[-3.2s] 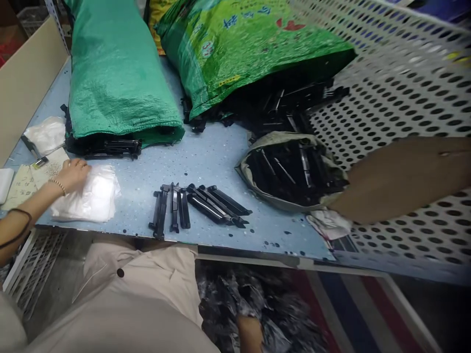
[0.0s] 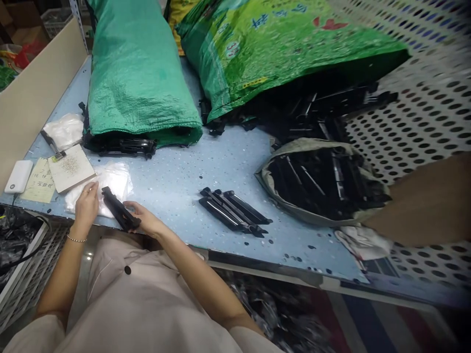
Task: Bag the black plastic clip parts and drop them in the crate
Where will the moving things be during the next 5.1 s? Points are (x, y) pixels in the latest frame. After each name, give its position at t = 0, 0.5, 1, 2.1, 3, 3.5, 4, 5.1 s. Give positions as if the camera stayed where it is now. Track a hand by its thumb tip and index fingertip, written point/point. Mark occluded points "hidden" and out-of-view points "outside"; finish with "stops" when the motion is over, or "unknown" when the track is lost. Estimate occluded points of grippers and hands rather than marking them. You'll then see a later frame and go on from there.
bunch of black plastic clips: (120, 210) (271, 258) hidden hidden hidden hidden hidden hidden
bunch of black plastic clips: (222, 212) (222, 212) (222, 212) (158, 204) (124, 210) (274, 274) hidden hidden
bunch of black plastic clips: (245, 210) (245, 210) (245, 210) (245, 210) (245, 210) (245, 210) (245, 210) (149, 206)
clear plastic bag: (105, 191) (267, 253) hidden hidden hidden hidden hidden hidden
clear plastic bag: hidden hidden (105, 190) (104, 191) (104, 191) (267, 270) hidden hidden
clear plastic bag: hidden hidden hidden hidden hidden hidden (104, 190) (147, 203)
left hand: (99, 195)/(104, 183) (145, 229)/(154, 218) (110, 195)/(110, 197) (103, 192)/(106, 191) (99, 204)/(107, 183) (143, 230)/(152, 216) (114, 195)/(108, 199) (150, 243)/(168, 232)
right hand: (124, 215)/(123, 203) (241, 262)/(235, 250) unknown

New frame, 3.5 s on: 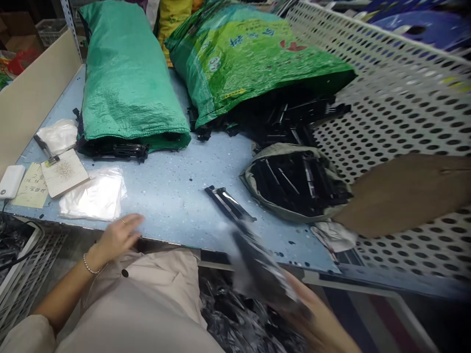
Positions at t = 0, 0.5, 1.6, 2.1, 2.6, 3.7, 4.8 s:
bunch of black plastic clips: (231, 205) (231, 205) (143, 208) hidden hidden hidden hidden
bunch of black plastic clips: hidden hidden hidden (132, 151) (144, 151) (152, 187) (182, 188)
clear plastic bag: hidden (99, 194) (141, 206) hidden hidden hidden hidden
left hand: (138, 232)/(146, 218) (109, 199)/(103, 203) (145, 245)/(161, 233) (135, 190)/(142, 179) (140, 162)/(139, 150) (149, 189)/(136, 179) unknown
right hand: (260, 277)/(249, 270) (269, 287)/(271, 298) (145, 217)/(148, 198) unknown

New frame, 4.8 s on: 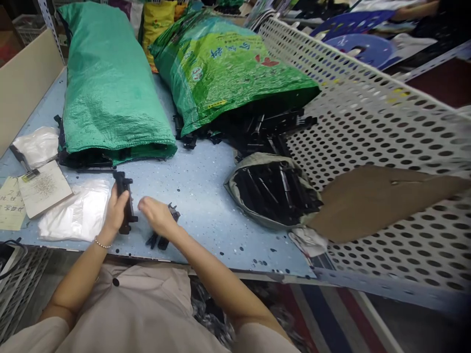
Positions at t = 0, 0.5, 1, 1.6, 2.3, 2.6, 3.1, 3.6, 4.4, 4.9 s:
bunch of black plastic clips: hidden (151, 219) (153, 234) stops
bunch of black plastic clips: hidden hidden (122, 188) (124, 197) (139, 231) stops
bunch of black plastic clips: hidden hidden hidden hidden (106, 190) (125, 208) (121, 205) (119, 206) (116, 213) (124, 213)
right hand: (137, 203)/(137, 211) (123, 149)/(131, 149) (135, 192)/(135, 185) (125, 223)/(133, 219) (122, 193)/(124, 197) (132, 188)/(136, 194) (139, 202)/(138, 204) (132, 193)/(134, 204) (133, 202)/(137, 205) (139, 199)/(139, 218)

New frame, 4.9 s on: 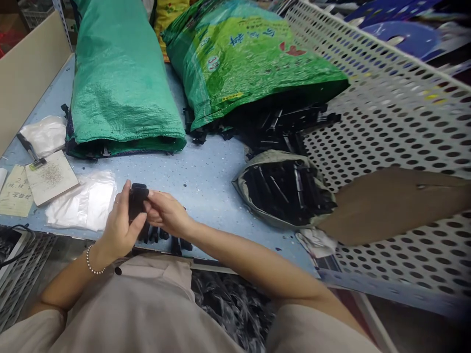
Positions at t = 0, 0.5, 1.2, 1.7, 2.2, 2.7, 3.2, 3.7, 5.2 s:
bunch of black plastic clips: (137, 203) (132, 202) (142, 213) (146, 218) stops
bunch of black plastic clips: hidden hidden hidden (115, 186) (124, 196) (131, 213) (124, 209) (151, 209) (116, 197)
left hand: (141, 212)/(130, 182) (136, 203)/(129, 181) (137, 201)/(136, 189) (116, 178)/(115, 172) (128, 187)/(132, 186) (126, 205)/(122, 193) (124, 200)/(118, 196) (107, 208)/(105, 208) (90, 205)/(87, 208)
right hand: (148, 191)/(147, 210) (143, 187)/(142, 204) (106, 153)/(115, 158) (128, 187)/(131, 185) (135, 201)/(138, 206) (130, 145)/(136, 139) (144, 157)/(148, 143) (152, 227)/(148, 214) (119, 209)/(114, 207)

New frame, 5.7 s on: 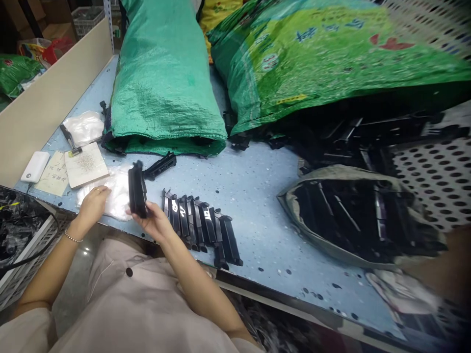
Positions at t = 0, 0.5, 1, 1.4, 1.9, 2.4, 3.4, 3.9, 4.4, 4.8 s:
bunch of black plastic clips: (174, 214) (174, 214) (174, 214) (174, 214) (174, 214) (174, 214) (127, 214) hidden hidden hidden
bunch of black plastic clips: (138, 190) (119, 211) (125, 206) (149, 208) hidden hidden hidden hidden hidden hidden
clear plastic bag: (112, 193) (118, 191) (117, 193) (144, 202) hidden hidden hidden hidden hidden hidden
left hand: (103, 197)/(113, 192) (99, 201)/(102, 179) (100, 205)/(105, 187) (135, 223)/(147, 211) (142, 214)/(145, 205) (121, 197)/(115, 199) (108, 195)/(117, 185) (151, 230)/(162, 223) (121, 199)/(119, 202) (119, 194)/(116, 195)
right hand: (140, 201)/(134, 200) (132, 215)/(120, 218) (133, 210)/(123, 215) (159, 215)/(155, 205) unknown

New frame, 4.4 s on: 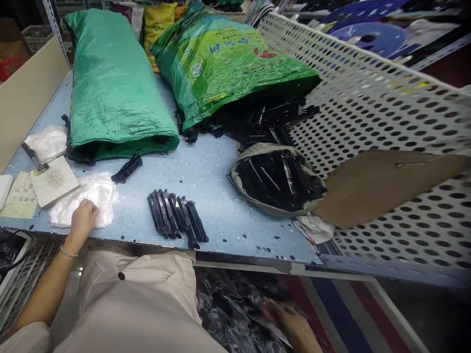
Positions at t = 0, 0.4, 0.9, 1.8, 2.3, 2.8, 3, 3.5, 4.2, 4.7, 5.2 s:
bunch of black plastic clips: (179, 213) (179, 213) (179, 213) (179, 213) (179, 213) (179, 213) (179, 213) (115, 216) (102, 214) (290, 288) hidden
bunch of black plastic clips: (162, 214) (160, 218) (113, 215) (117, 214) (319, 293) hidden hidden hidden hidden hidden hidden
clear plastic bag: (90, 200) (89, 201) (89, 202) (113, 210) (333, 285) hidden hidden hidden hidden hidden hidden
clear plastic bag: hidden hidden hidden hidden hidden (89, 199) (91, 200) (89, 202) (99, 207) (289, 288) hidden
left hand: (97, 208)/(95, 211) (93, 204)/(91, 206) (92, 208)/(87, 210) (112, 230)/(119, 210) (116, 215)/(113, 208) (96, 206)/(91, 209) (94, 204)/(92, 206) (90, 206)/(88, 206) (93, 223)/(100, 204) (112, 216)/(110, 209) (99, 205)/(92, 209)
right hand: (250, 279)/(255, 290) (162, 203)/(148, 201) (120, 218)/(119, 222) (124, 223)/(126, 221) (289, 282)/(307, 295) (255, 246)/(254, 245) (193, 224)/(194, 222) (124, 218)/(121, 218) (108, 217)/(109, 217) (295, 293)/(302, 290) (287, 277)/(283, 274)

